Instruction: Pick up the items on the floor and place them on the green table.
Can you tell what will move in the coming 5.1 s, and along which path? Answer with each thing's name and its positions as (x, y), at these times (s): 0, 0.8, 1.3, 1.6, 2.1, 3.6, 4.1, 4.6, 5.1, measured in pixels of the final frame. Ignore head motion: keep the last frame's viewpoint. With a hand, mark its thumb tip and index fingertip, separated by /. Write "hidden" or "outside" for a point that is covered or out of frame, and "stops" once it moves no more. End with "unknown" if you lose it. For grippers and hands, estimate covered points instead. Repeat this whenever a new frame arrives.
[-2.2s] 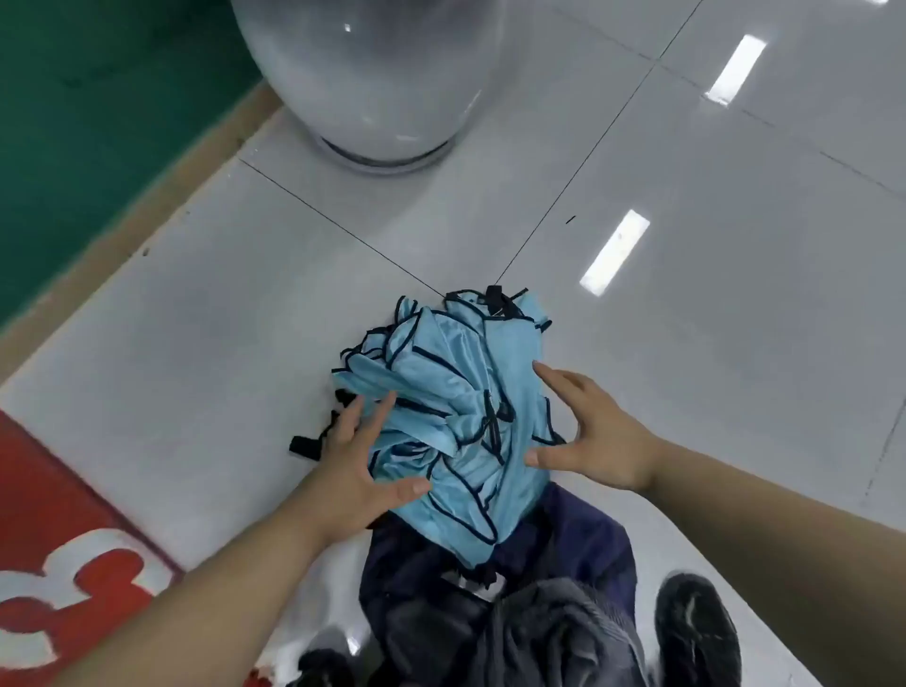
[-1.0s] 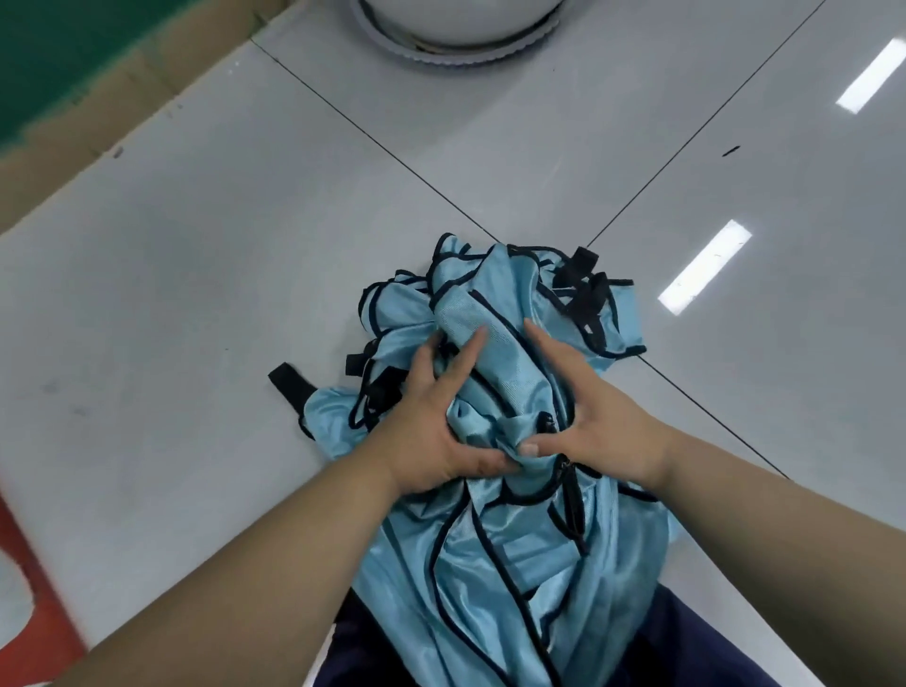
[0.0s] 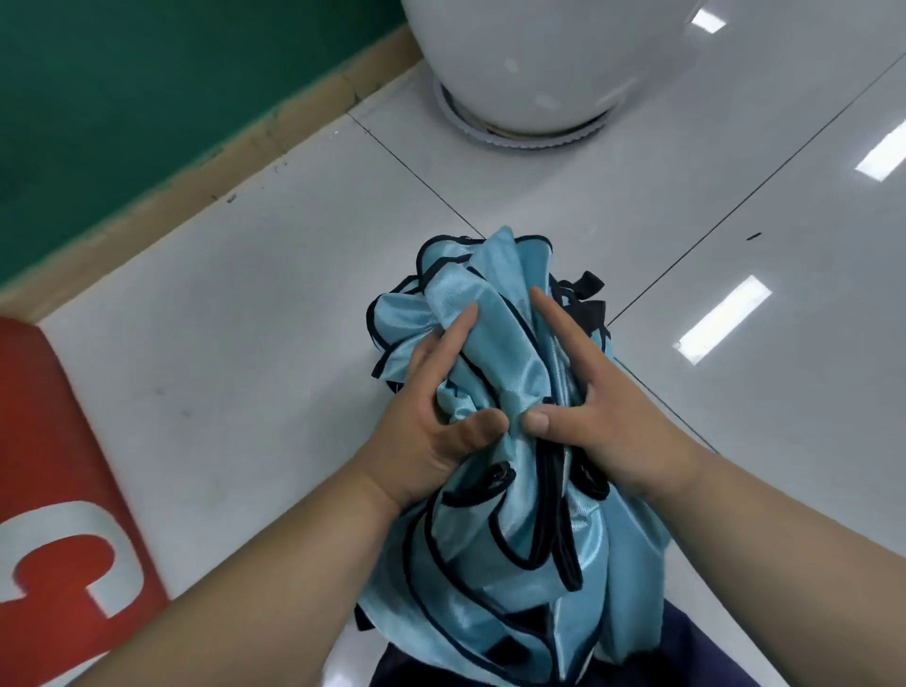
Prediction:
pile of light blue vests: (507, 432) hidden hidden hidden hidden outside outside stops

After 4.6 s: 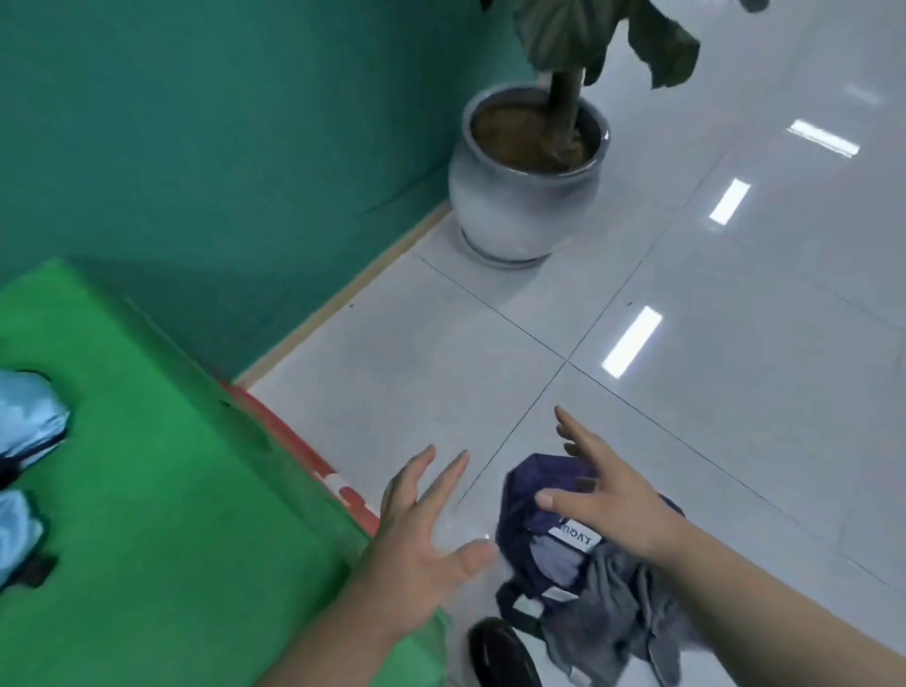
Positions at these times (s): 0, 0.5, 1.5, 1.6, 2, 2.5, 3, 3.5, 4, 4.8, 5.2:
navy duffel bag: (552, 524) (552, 524) (552, 524) (593, 522) (599, 514) (592, 451) (476, 224) outside hidden outside outside
gray striped towel: (619, 616) (619, 616) (619, 616) (641, 584) (649, 569) (629, 542) (640, 426) hidden hidden outside outside
clear shaker bottle with white lid: hidden (428, 534) (428, 534) (428, 534) (461, 532) (489, 488) (355, 369) hidden hidden hidden hidden
left hand: (498, 543)/(473, 451) (554, 539)/(526, 493) (476, 561)/(460, 522) (472, 563)/(458, 523) (508, 554)/(492, 516) (536, 507)/(520, 450) (443, 422)/(378, 252) unknown
right hand: (536, 499)/(557, 404) (627, 552)/(642, 494) (573, 600)/(579, 549) (575, 596)/(580, 548) (604, 578)/(610, 525) (629, 490)/(652, 430) (565, 291)/(543, 200) unknown

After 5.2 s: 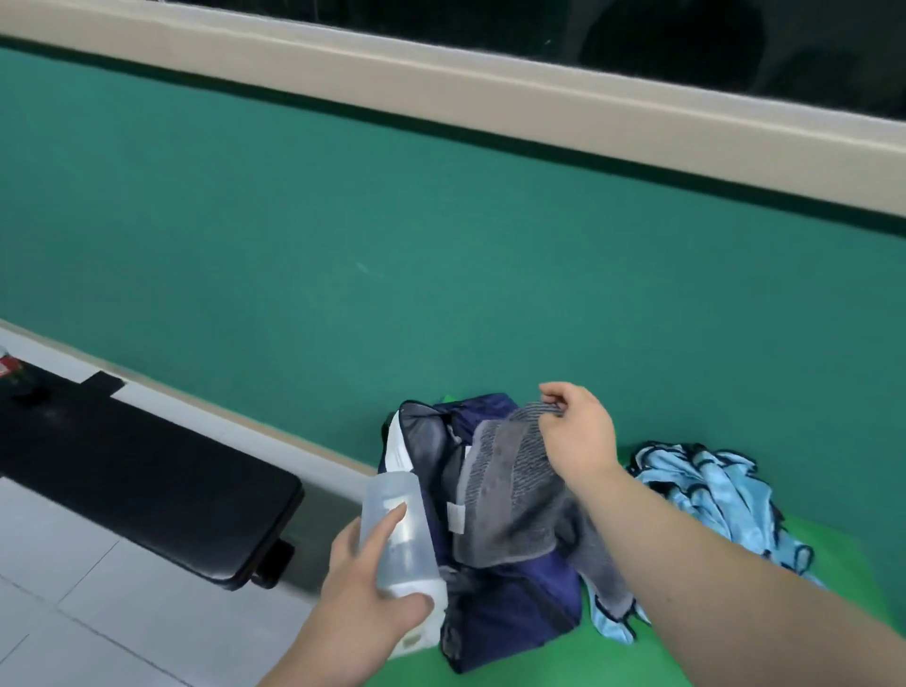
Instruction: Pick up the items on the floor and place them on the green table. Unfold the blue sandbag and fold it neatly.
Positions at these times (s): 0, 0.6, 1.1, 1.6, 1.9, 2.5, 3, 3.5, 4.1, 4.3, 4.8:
light blue vest with black trim: hidden hidden hidden hidden hidden hidden (787, 657) (782, 667) outside outside outside
gray striped towel: (517, 489) (604, 473) (617, 500) stops
clear shaker bottle with white lid: (403, 555) (544, 528) (605, 532) (609, 469) (602, 466) (598, 473) stops
left hand: (422, 601)/(408, 508) (563, 581)/(550, 491) (619, 576)/(618, 505) (623, 503)/(617, 451) (616, 486)/(609, 444) (717, 656)/(708, 584) outside/(758, 675) outside/(736, 678) outside/(734, 685) outside outside
right hand: (553, 416)/(541, 391) (653, 407)/(649, 380) (694, 536)/(694, 501) (684, 557)/(690, 512) (672, 557)/(680, 514) (760, 661)/(796, 606) outside/(802, 665) outside outside outside outside

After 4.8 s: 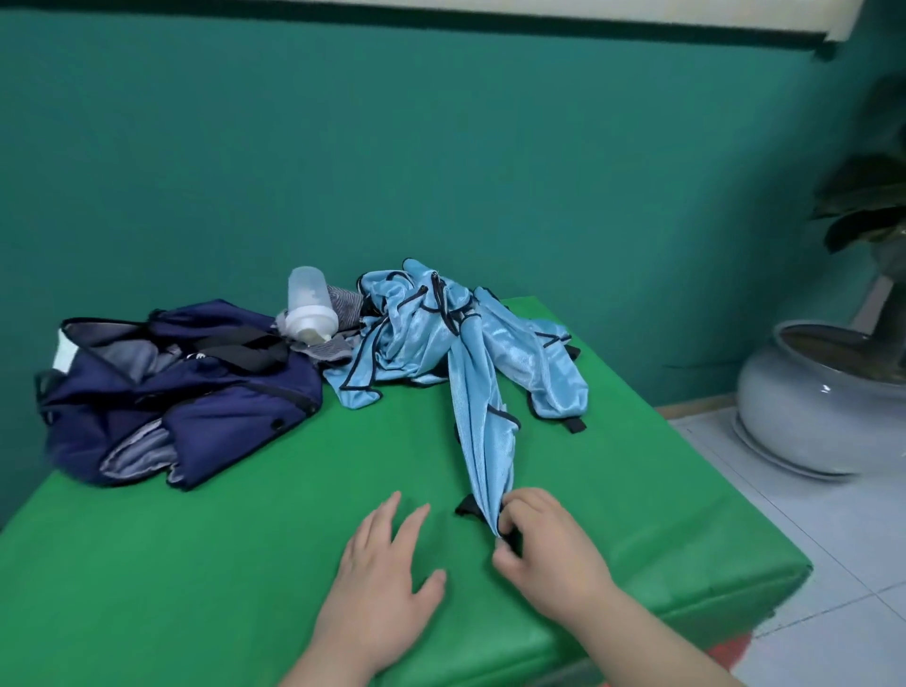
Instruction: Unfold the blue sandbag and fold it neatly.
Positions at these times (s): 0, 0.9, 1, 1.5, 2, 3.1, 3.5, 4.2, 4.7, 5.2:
light blue vest with black trim: (481, 418) (465, 453) (461, 455) (456, 452) (413, 503) (401, 492) (402, 480) (414, 503) (405, 510) (414, 526)
left hand: (444, 565)/(424, 492) (456, 605)/(434, 512) (464, 612)/(437, 520) (415, 567)/(431, 557) (228, 604)/(301, 550) (257, 570)/(316, 517) (370, 556)/(377, 514) (269, 563)/(323, 545) (367, 584)/(359, 548) (391, 590)/(383, 524)
right hand: (503, 544)/(505, 539) (472, 562)/(474, 559) (494, 532)/(491, 531) (483, 510)/(474, 482) (451, 587)/(422, 552) (452, 542)/(451, 496) (485, 515)/(480, 466) (489, 540)/(492, 551) (455, 541)/(440, 503) (453, 559)/(444, 553)

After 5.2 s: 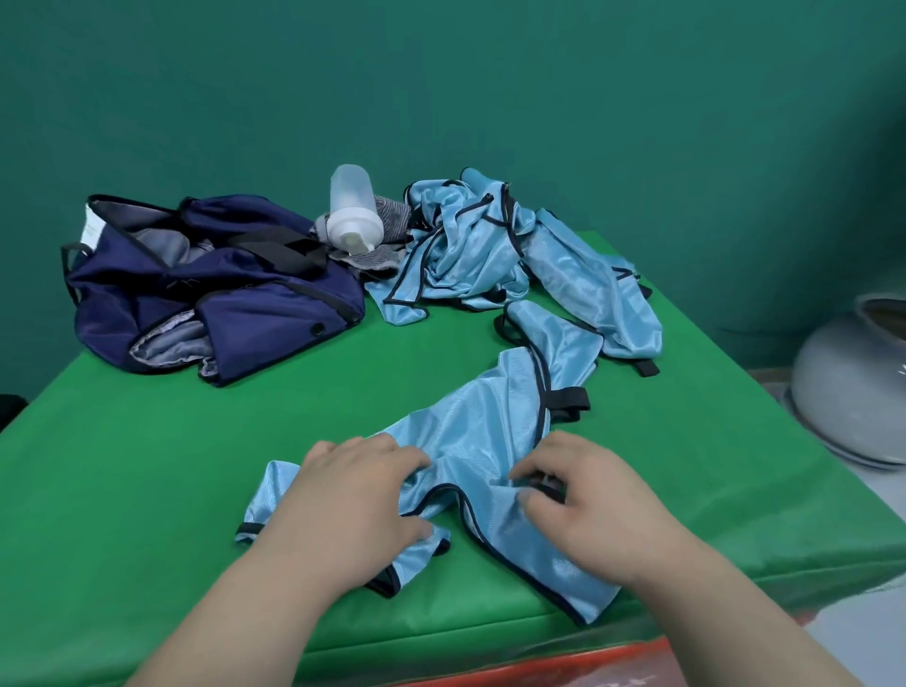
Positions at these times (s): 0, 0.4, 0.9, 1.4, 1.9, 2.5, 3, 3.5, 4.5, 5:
light blue vest with black trim: (474, 446) (482, 451) (502, 479) (493, 508) (498, 521) (506, 506) (481, 517) (483, 495) (425, 275) hidden
left hand: (447, 510)/(438, 441) (420, 456)/(442, 458) (471, 485)/(464, 496) (463, 491)/(476, 467) (447, 470)/(424, 479) (451, 447)/(442, 459) (413, 424)/(411, 417) (415, 390)/(418, 377) unknown
right hand: (519, 486)/(506, 479) (489, 504)/(492, 389) (540, 534)/(562, 530) (504, 474)/(503, 471) (556, 442)/(569, 444) (542, 432)/(570, 416) (527, 439)/(543, 410) (537, 385)/(527, 366) outside unknown

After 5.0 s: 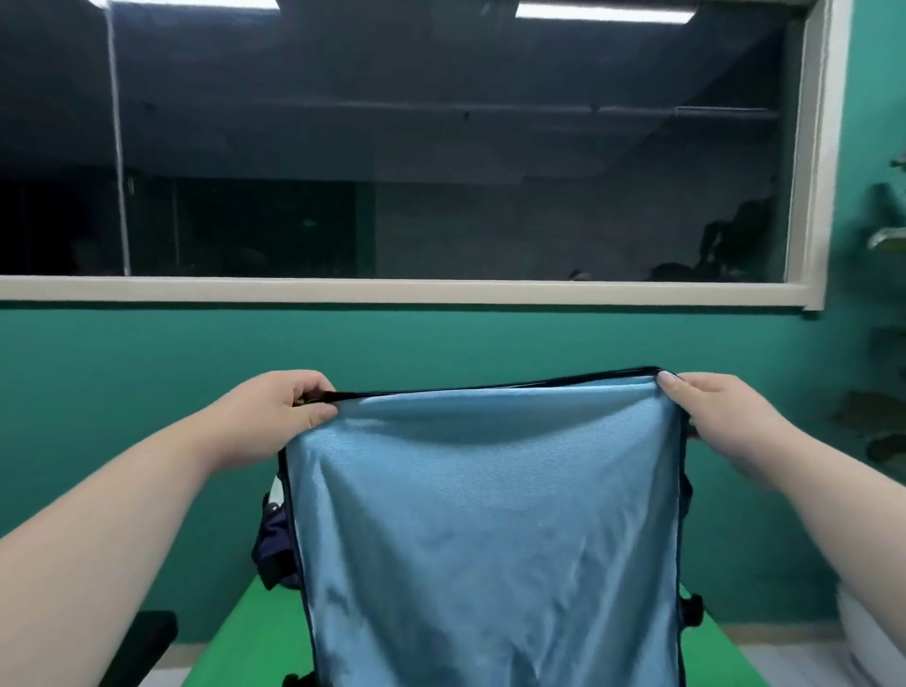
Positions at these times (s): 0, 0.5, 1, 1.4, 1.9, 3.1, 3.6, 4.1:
light blue vest with black trim: (488, 552) (507, 560) (521, 557) (506, 561) (479, 488) (523, 685) outside (499, 658)
left hand: (337, 405)/(336, 415) (346, 376)/(320, 405) (333, 407)/(337, 415) (343, 381)/(329, 403) (360, 370)/(359, 377) (362, 671)/(355, 682) (373, 616)/(378, 620) (394, 555)/(398, 558)
right hand: (657, 370)/(656, 409) (684, 386)/(696, 395) (717, 375)/(708, 391) (694, 378)/(686, 395) (593, 358)/(589, 361) (701, 640)/(706, 650) (645, 592)/(649, 608) (587, 553)/(589, 566)

